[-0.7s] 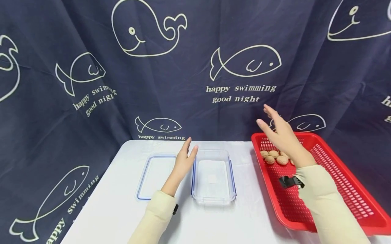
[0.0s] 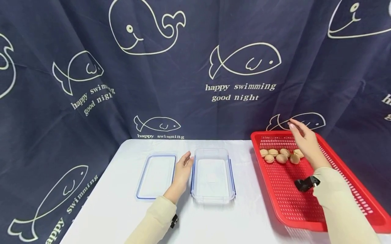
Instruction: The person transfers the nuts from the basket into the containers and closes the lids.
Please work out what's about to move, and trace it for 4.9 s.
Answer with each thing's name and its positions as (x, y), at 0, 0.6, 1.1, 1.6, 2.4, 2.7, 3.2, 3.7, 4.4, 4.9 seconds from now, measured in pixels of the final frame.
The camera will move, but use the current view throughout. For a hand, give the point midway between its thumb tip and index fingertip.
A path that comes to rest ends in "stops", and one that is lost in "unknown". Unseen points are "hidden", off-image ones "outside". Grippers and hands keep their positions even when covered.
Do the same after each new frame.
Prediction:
tan walnut: (299, 153) (299, 153) (299, 153) (299, 153) (296, 152) (296, 152) (296, 151) (298, 147) (298, 136) (295, 128)
left hand: (195, 155) (198, 164) stops
right hand: (296, 123) (307, 131) (305, 142) (304, 149) (303, 153) (303, 153) (303, 152) (305, 146) (307, 136) (304, 127)

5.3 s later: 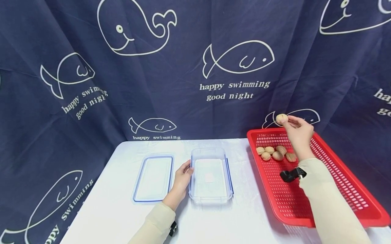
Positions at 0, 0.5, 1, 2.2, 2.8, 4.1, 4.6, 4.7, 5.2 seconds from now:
tan walnut: (282, 119) (262, 115) (236, 120) (209, 153) (203, 163) (201, 173) stops
right hand: (290, 118) (270, 114) (243, 120) (215, 153) (209, 162) (207, 171) (209, 163) (209, 161) (212, 149)

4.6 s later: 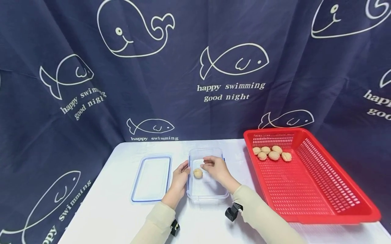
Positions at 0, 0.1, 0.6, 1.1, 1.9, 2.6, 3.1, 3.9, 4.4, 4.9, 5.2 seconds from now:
tan walnut: (287, 157) (287, 157) (287, 157) (287, 157) (287, 157) (287, 157) (287, 157) (286, 157) (287, 155) (286, 148) (285, 145)
right hand: (206, 163) (206, 161) (209, 148) (228, 133) (269, 128) (289, 138) (295, 152) (293, 156) (293, 153) (291, 146) (290, 142)

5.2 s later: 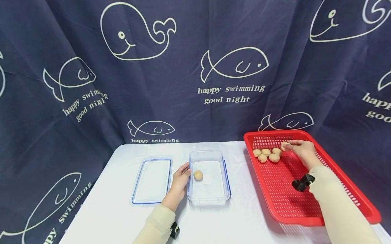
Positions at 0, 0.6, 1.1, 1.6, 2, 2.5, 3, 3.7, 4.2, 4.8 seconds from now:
tan walnut: (285, 146) (272, 136) (262, 131) (250, 129) (238, 129) (222, 135) (213, 143) (205, 152) (203, 158) (204, 164)
right hand: (290, 144) (277, 132) (267, 128) (255, 125) (242, 126) (226, 132) (217, 141) (208, 150) (206, 157) (207, 159)

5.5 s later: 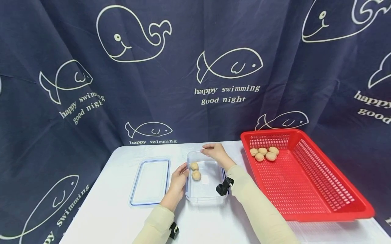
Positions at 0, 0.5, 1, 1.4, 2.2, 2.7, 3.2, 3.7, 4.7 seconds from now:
right hand: (206, 150) (214, 136) (236, 127) (251, 128) (274, 140) (279, 149) (278, 154) (277, 157) (277, 148)

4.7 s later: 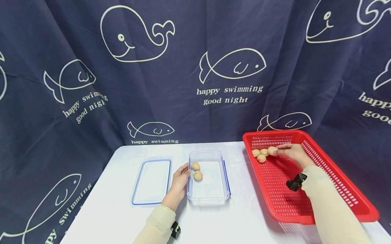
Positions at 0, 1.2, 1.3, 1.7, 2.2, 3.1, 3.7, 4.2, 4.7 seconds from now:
tan walnut: (272, 151) (262, 133) (260, 132) (249, 130) (227, 138) (200, 170) (198, 181) (197, 185) (198, 184)
right hand: (279, 149) (270, 132) (268, 131) (258, 129) (235, 138) (208, 170) (203, 182) (203, 184) (207, 171)

